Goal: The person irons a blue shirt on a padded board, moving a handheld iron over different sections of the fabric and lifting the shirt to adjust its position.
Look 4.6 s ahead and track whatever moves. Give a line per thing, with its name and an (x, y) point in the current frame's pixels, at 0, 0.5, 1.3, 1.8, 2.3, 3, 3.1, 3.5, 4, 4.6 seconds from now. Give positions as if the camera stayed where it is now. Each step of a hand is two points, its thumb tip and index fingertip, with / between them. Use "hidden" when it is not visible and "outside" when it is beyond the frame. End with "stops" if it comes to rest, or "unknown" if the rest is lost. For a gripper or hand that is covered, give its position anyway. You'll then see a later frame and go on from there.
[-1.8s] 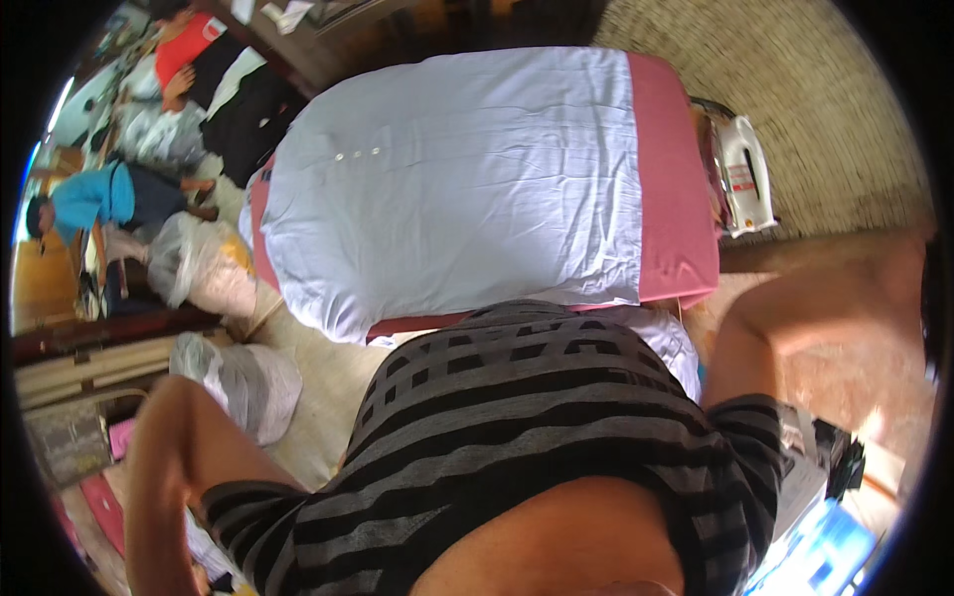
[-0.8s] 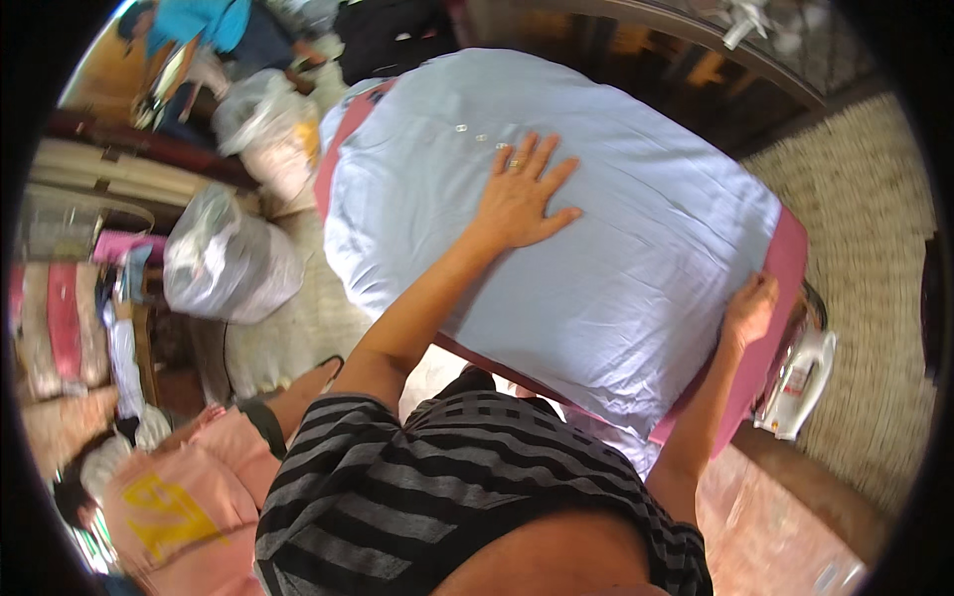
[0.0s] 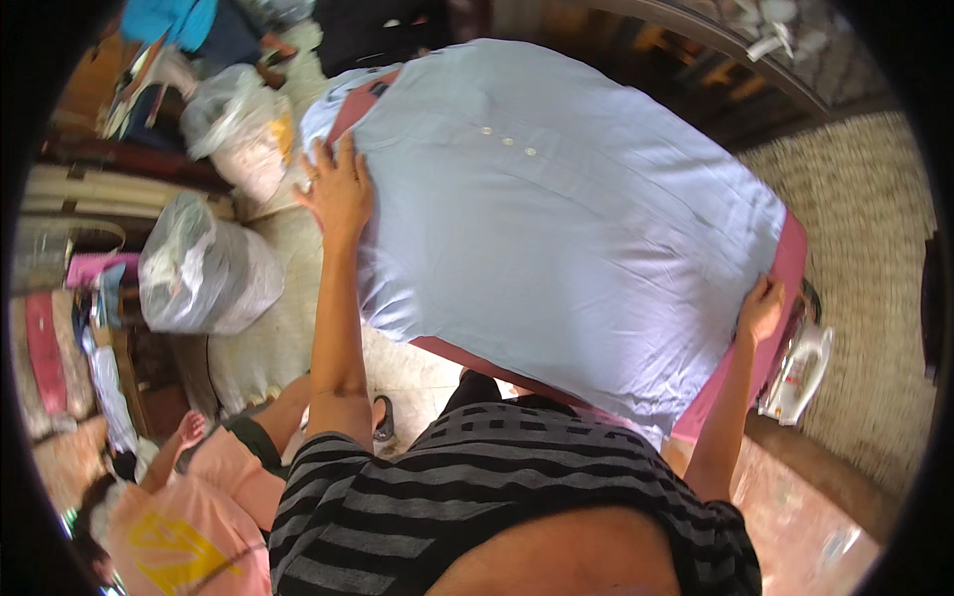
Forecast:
light blue buttoned shirt: (559, 223) (590, 231) (624, 236) (621, 232) (617, 226) (594, 224) (588, 226) (577, 222) stops
white electric iron: (794, 368) (794, 368) (794, 368) (794, 368) (792, 365) (764, 302) (763, 282) (758, 308) (756, 318) (752, 272)
left hand: (360, 157)/(340, 134) (444, 87)/(421, 85) (725, 277)/(742, 249) (714, 274)/(732, 231) (719, 279)/(734, 235) (706, 247)/(717, 215) (690, 224)/(702, 198) (675, 204)/(687, 180) (677, 203)/(682, 180) (661, 190)/(662, 188)
right hand: (762, 275)/(766, 277) (759, 274)/(762, 277) (746, 287)/(757, 277) (766, 318)/(779, 300) (812, 344)/(807, 356) (780, 270)/(790, 278) (780, 247)/(790, 257) (769, 279)/(780, 281) (764, 306)/(776, 301) (764, 272)/(772, 255)

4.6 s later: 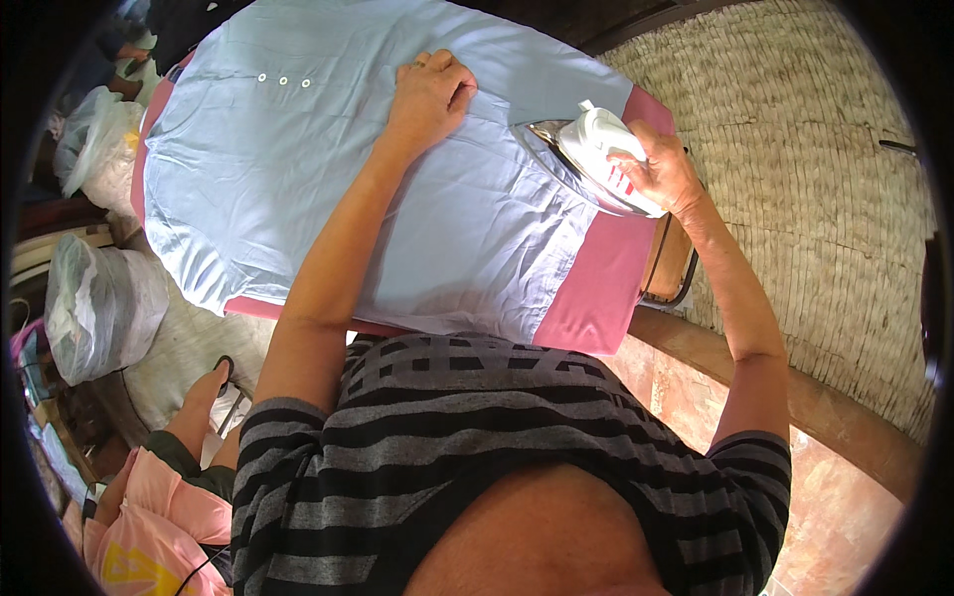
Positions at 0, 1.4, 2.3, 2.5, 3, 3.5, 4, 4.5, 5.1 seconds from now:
light blue buttoned shirt: (380, 149) (379, 161) (367, 150) (361, 151) (335, 147) (335, 138) (321, 135) (325, 141) (363, 148)
white electric iron: (599, 159) (592, 150) (557, 145) (550, 132) (549, 134) (549, 131) (449, 83) (390, 46) (488, 68)
left hand: (470, 89)/(471, 87) (460, 78)/(456, 69) (455, 79)/(447, 74) (442, 76)/(438, 71) (252, 52)/(234, 57) (228, 43)/(218, 58) (224, 47)/(216, 53) (226, 51)/(232, 43) (226, 49)/(230, 43)
right hand: (614, 157)/(622, 137) (598, 141)/(610, 120) (562, 134)/(581, 124) (550, 116)/(565, 100) (559, 122)/(578, 109) (560, 129)/(577, 117) (456, 84)/(482, 60) (381, 45)/(413, 20) (495, 64)/(509, 44)

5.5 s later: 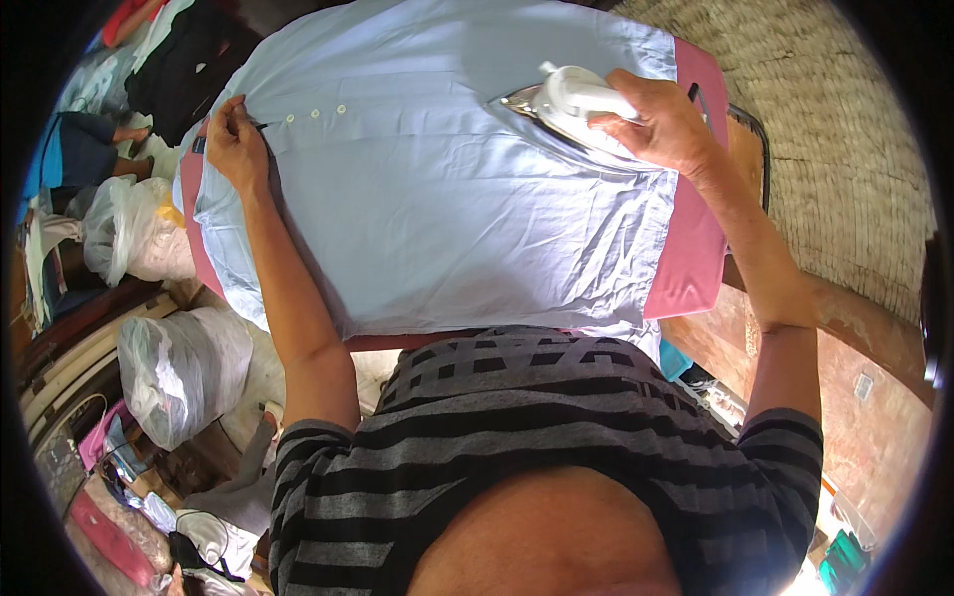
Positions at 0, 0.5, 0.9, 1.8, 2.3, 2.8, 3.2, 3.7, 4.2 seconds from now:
light blue buttoned shirt: (425, 167) (424, 172) (476, 175) (482, 181) (460, 174) (459, 155) (467, 153) (492, 155) (498, 147)
white electric iron: (584, 119) (574, 124) (538, 96) (608, 117) (582, 93) (703, 201) (696, 145) (754, 233) (746, 191)
left hand: (240, 104)/(241, 97) (246, 95)/(248, 86) (346, 85)/(323, 64) (413, 104)/(372, 67) (417, 101)/(378, 66) (572, 147)/(571, 98) (573, 153)/(574, 100) (564, 142)/(568, 94) (630, 119)/(659, 114)
right hand: (589, 120)/(610, 97) (580, 130)/(592, 101) (523, 91)/(532, 63) (591, 107)/(611, 88) (558, 69)/(580, 58) (716, 164)/(727, 164) (715, 121)/(723, 127) (773, 198)/(771, 207) (762, 160)/(764, 166)

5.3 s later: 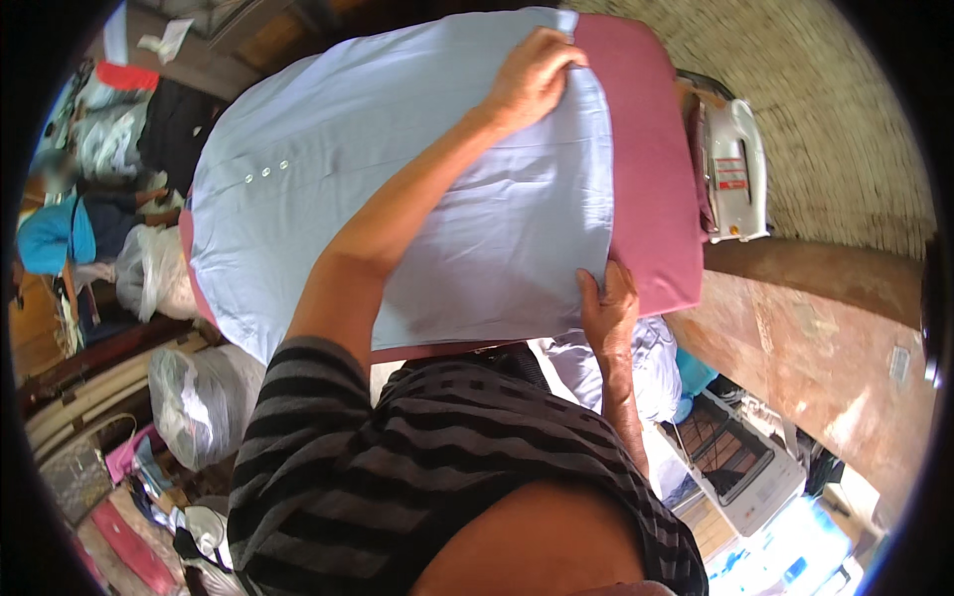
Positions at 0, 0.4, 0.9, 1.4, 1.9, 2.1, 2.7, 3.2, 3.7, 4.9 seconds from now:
light blue buttoned shirt: (410, 186) (453, 180) (459, 183) (406, 179) (343, 193) (338, 187) (373, 185) (376, 191) (336, 177) (392, 182)
left hand: (555, 67)/(584, 61) (586, 72)/(614, 70) (645, 121)/(654, 102) (238, 115)/(222, 122) (297, 203)/(293, 184) (298, 211)/(292, 191) (217, 164)/(206, 164) (222, 172)/(210, 170) (221, 166)/(211, 166) (237, 100)/(233, 105)
right hand: (585, 274)/(599, 276) (615, 284)/(624, 282) (669, 300)/(678, 295) (423, 42)/(424, 29) (291, 117)/(274, 92) (297, 145)/(285, 127) (325, 47)/(331, 18) (296, 56)/(297, 45) (245, 89)/(234, 85) (463, 9)/outside

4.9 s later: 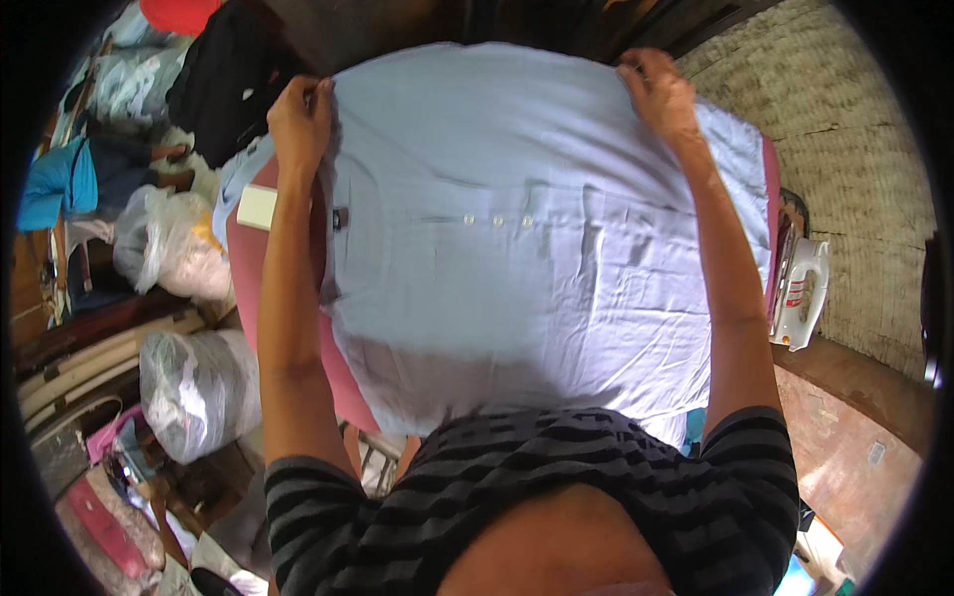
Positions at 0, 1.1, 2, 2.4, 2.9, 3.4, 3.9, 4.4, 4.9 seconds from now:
light blue buttoned shirt: (522, 238) (511, 239) (558, 235) (601, 243) (592, 244) (599, 246) (582, 253) (570, 274) (539, 237)
left hand: (336, 78)/(325, 82) (338, 326)/(334, 333) (461, 251)/(441, 223) (734, 188)/(749, 188) (735, 166)/(745, 165) (732, 251)/(749, 214) (736, 289)/(755, 249) (694, 319)/(701, 275) (348, 176)/(321, 176)
right hand: (631, 70)/(635, 56) (309, 146)/(312, 132) (701, 319)/(713, 306) (722, 342)/(741, 330) (721, 348)/(730, 346) (717, 355)/(739, 334) (746, 304)/(758, 286) (802, 268)/(800, 264) (814, 256)/(812, 244)

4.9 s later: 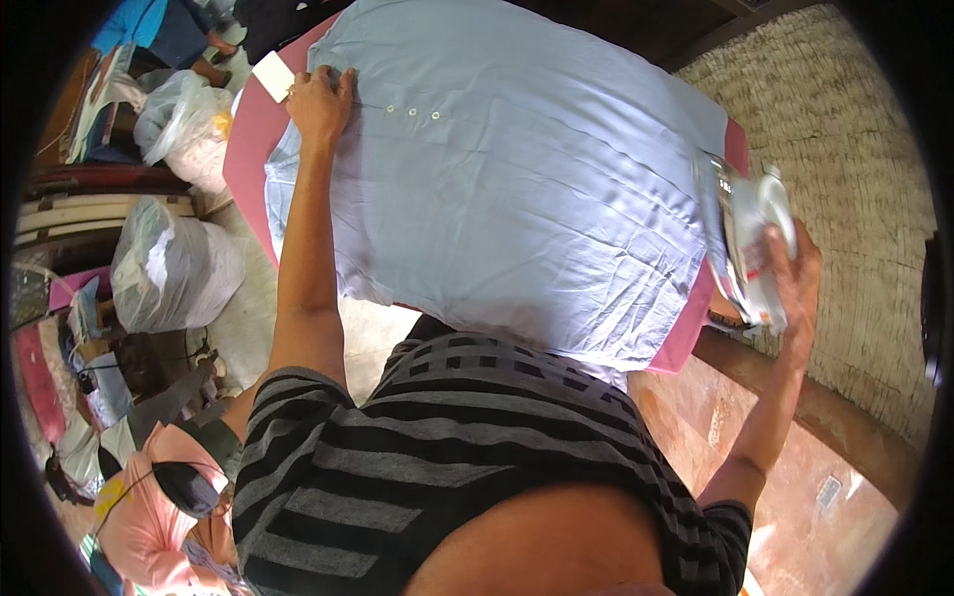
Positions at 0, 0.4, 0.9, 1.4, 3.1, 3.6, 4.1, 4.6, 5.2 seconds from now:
light blue buttoned shirt: (499, 171) (495, 166) (466, 163) (468, 166) (453, 167) (473, 163) (464, 159) (459, 168) (476, 169)
white electric iron: (750, 246) (625, 168) (616, 147) (615, 155) (434, 64) (547, 84) (564, 137) (469, 74) (615, 173)
left hand: (352, 71)/(332, 68) (335, 62)/(329, 70) (352, 68)/(343, 70) (361, 65)/(345, 73) (351, 69)/(343, 72) (362, 69)/(346, 69) (348, 69)/(336, 66) (355, 71)/(341, 71) (356, 109)/(328, 105)
right hand: (768, 226)/(769, 223) (634, 169)/(655, 154) (626, 148)/(645, 134) (632, 155)/(650, 138) (413, 54)/(443, 32) (543, 77)/(568, 68) (571, 132)/(600, 125) (464, 62)/(496, 46) (609, 145)/(628, 144)

